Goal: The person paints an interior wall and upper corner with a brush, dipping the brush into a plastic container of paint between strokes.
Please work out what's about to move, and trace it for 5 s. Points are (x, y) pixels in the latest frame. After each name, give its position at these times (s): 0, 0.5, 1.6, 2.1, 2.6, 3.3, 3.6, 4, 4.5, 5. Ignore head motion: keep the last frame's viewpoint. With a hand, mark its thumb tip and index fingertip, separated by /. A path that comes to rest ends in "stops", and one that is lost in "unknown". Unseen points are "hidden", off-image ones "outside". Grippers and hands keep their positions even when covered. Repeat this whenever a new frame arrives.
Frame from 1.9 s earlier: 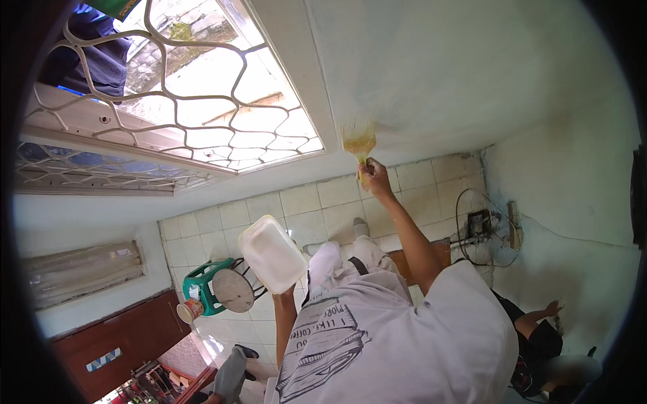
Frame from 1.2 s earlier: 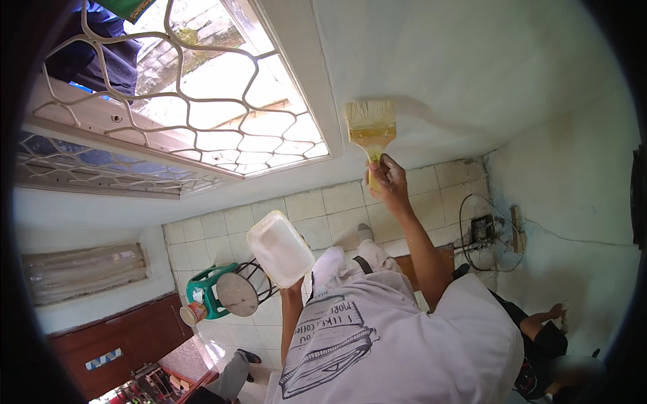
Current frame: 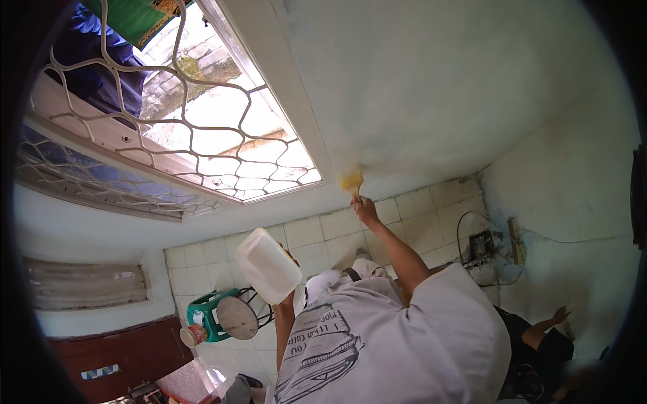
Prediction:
wide yellow paintbrush: (353, 185) (358, 170) (355, 179) (353, 186) (352, 191) (355, 157) (361, 182) (354, 156) (359, 173) (360, 98)
white plastic paint container: (268, 266) (279, 261) (293, 281) (285, 293) (285, 290) (275, 259) (260, 262) (252, 263) (251, 257) (247, 255)
left hand: (255, 268)/(267, 246) (265, 263)/(280, 242) (277, 278)/(295, 260) (269, 290)/(284, 270) (270, 287)/(287, 267) (262, 254)/(279, 238) (247, 256)/(264, 240) (237, 257)/(255, 241) (235, 254)/(252, 235) (232, 250)/(250, 231)
right hand: (354, 195)/(352, 203) (360, 188)/(356, 200) (358, 195)/(354, 204) (353, 194)/(352, 206) (354, 199)/(354, 210) (361, 175)/(358, 195) (361, 190)/(359, 202) (362, 167)/(358, 181) (361, 180)/(360, 194) (365, 131)/(357, 154)

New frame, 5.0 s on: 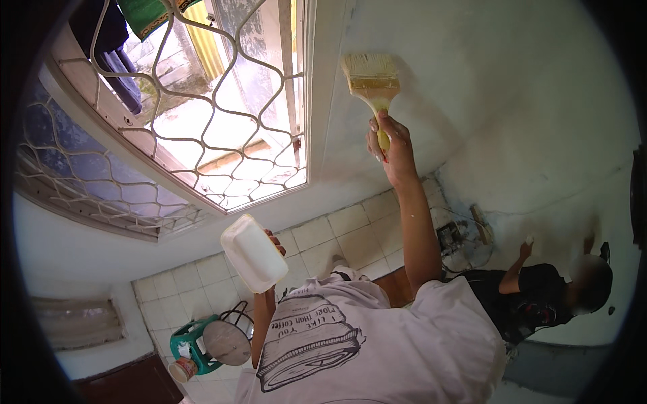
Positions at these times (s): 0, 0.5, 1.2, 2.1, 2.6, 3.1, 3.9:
wide yellow paintbrush: (375, 90) (342, 178) (341, 171) (347, 177) (398, 58) (349, 145) (351, 132)
white plastic paint container: (254, 254) (258, 255) (263, 257) (254, 253) (248, 251) (238, 256) (237, 258)
left hand: (237, 250)/(254, 229) (243, 252)/(259, 231) (247, 254)/(262, 232) (236, 250)/(260, 231) (228, 248)/(253, 227) (223, 252)/(237, 231) (223, 254)/(238, 235)
right hand: (380, 114)/(370, 134) (342, 180)/(341, 192) (343, 176)/(343, 188) (351, 184)/(354, 195) (405, 101)/(413, 76) (361, 161)/(366, 150) (367, 152)/(369, 139)

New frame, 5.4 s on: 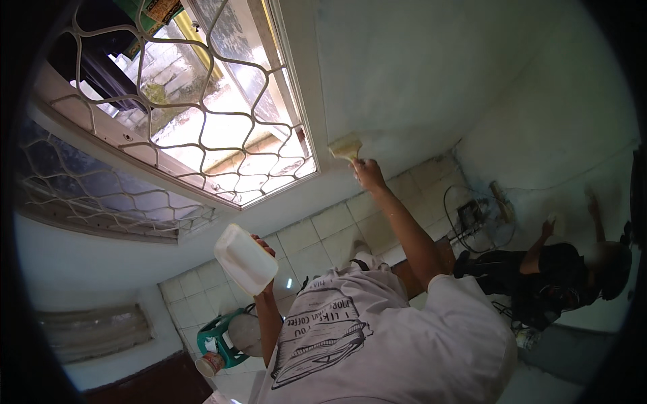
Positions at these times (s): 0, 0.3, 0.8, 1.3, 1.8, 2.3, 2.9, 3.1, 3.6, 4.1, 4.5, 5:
wide yellow paintbrush: (348, 151) (365, 86) (343, 184) (348, 160) (354, 185) (371, 138) (359, 184) (357, 173) (367, 145) (358, 185) (367, 140) (370, 129)
white plastic paint container: (246, 260) (259, 257) (274, 283) (290, 273) (295, 272) (301, 253) (301, 278) (302, 275) (307, 250) (299, 269) (302, 244) (303, 229)
left hand: (231, 259)/(247, 236) (244, 257)/(260, 235) (259, 287)/(269, 261) (275, 274)/(286, 252) (277, 267)/(293, 246) (286, 250)/(303, 231) (280, 279)/(301, 254) (282, 276)/(303, 251) (288, 249)/(310, 225) (279, 270)/(301, 246) (287, 241)/(301, 220) (287, 227)/(300, 204)
right hand: (356, 159)/(353, 169) (375, 112)/(365, 128) (347, 194)/(349, 197) (356, 174)/(354, 183) (357, 188)/(356, 196) (377, 151)/(375, 166) (359, 185)/(361, 196) (357, 177)/(359, 187) (370, 157)/(366, 170) (359, 185)/(361, 197) (372, 146)/(373, 160) (375, 142)/(372, 158)

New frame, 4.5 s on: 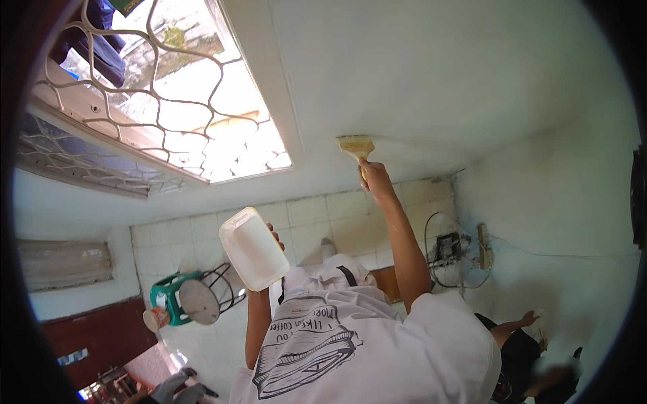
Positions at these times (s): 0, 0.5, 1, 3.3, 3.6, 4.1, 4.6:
wide yellow paintbrush: (358, 149) (363, 140) (359, 133) (363, 159) outside (360, 135) (359, 29)
white plastic paint container: (254, 248) (257, 235) (242, 239) (246, 235) (254, 233) (249, 231) (254, 224)
left hand: (238, 242)/(259, 223) (241, 229)/(261, 207) (224, 234)/(240, 211) (231, 228)/(252, 213) (239, 224)/(262, 209) (234, 223)/(256, 207) (238, 215)/(260, 197)
right hand: (361, 158)/(358, 174) (363, 156)/(357, 171) (362, 138)/(359, 156) (367, 161)/(363, 174) (446, 32)/(430, 63) (359, 152)/(354, 166) (356, 55)/(331, 75)

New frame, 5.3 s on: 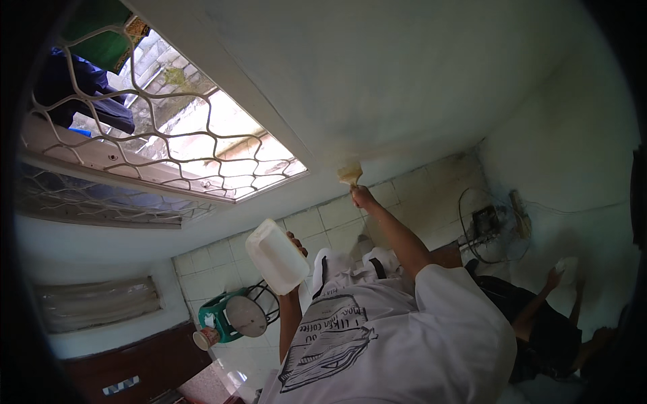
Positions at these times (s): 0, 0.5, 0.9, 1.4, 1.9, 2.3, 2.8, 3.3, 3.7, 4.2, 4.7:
wide yellow paintbrush: (351, 176) (344, 182) (337, 167) (351, 196) (351, 137) hidden outside (347, 146) (355, 183) (340, 176) (297, 101)
white plastic paint container: (277, 257) (276, 269) (277, 286) (276, 292) (267, 280) (266, 279) (254, 294) (258, 289) (262, 284) (265, 276) (253, 260)
left hand: (263, 253)/(283, 233) (263, 264)/(282, 244) (262, 281)/(277, 260) (260, 290)/(278, 268) (253, 276)/(276, 258) (250, 277)/(265, 258) (239, 291)/(255, 274) (244, 285)/(265, 267) (247, 280)/(269, 264) (253, 271)/(273, 255) (237, 256)/(257, 240)
right hand: (350, 185)/(349, 194) (351, 197)/(350, 205) (341, 179)/(341, 184) (349, 195)/(348, 204) (349, 142)/(352, 149) unknown

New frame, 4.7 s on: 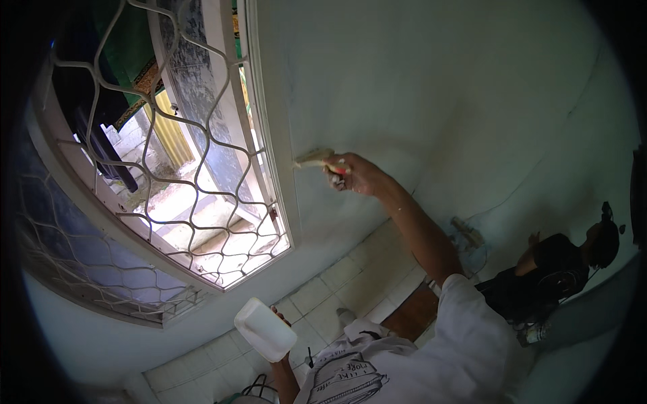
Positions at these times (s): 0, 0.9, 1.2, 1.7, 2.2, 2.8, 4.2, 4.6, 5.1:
wide yellow paintbrush: (317, 162) (319, 227) (334, 255) (355, 228) (344, 251) (360, 261) (353, 279) (365, 262) (354, 267)
white plastic paint container: (266, 329) (279, 319) (299, 300) (317, 289) (331, 303) (338, 288) (341, 291) (340, 287) (341, 286)
left hand: (248, 329)/(265, 310) (255, 321)/(271, 296) (271, 302)/(286, 285) (302, 287)/(311, 271) (312, 304)/(322, 286) (310, 290)/(323, 269) (319, 295)/(330, 279) (315, 290)/(326, 273) (313, 292)/(322, 273)
right hand: (327, 158)/(327, 166) (338, 242)/(334, 255) (358, 262)/(355, 264) (389, 228)/(374, 221) (382, 235)/(368, 237) (369, 241)/(369, 254) (356, 263)/(357, 272) (380, 229)/(378, 240) (368, 227)/(367, 245)

